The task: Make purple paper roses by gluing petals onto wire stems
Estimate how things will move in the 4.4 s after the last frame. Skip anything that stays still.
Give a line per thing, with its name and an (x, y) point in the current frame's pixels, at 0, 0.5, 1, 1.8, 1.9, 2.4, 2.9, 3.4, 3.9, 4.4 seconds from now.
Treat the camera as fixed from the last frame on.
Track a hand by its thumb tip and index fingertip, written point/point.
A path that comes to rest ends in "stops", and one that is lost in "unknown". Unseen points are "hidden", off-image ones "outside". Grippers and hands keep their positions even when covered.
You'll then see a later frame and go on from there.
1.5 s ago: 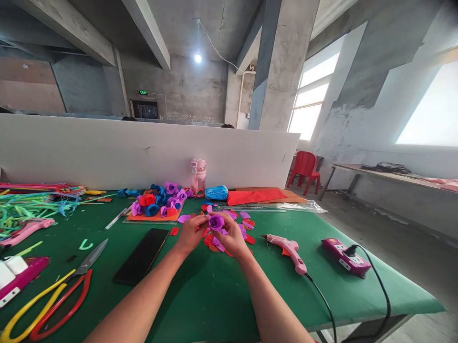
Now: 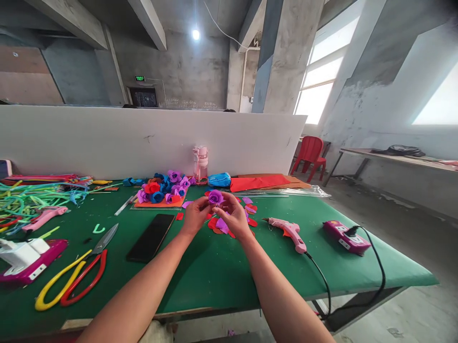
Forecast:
right hand: (216, 207)/(217, 195) (233, 195)/(221, 197) (227, 198)/(224, 208) (226, 198)/(222, 203) (226, 198)/(223, 203) (227, 198)/(223, 200) (219, 208)/(218, 198) (216, 206)/(217, 200) (231, 196)/(224, 199) (225, 199)/(221, 198)

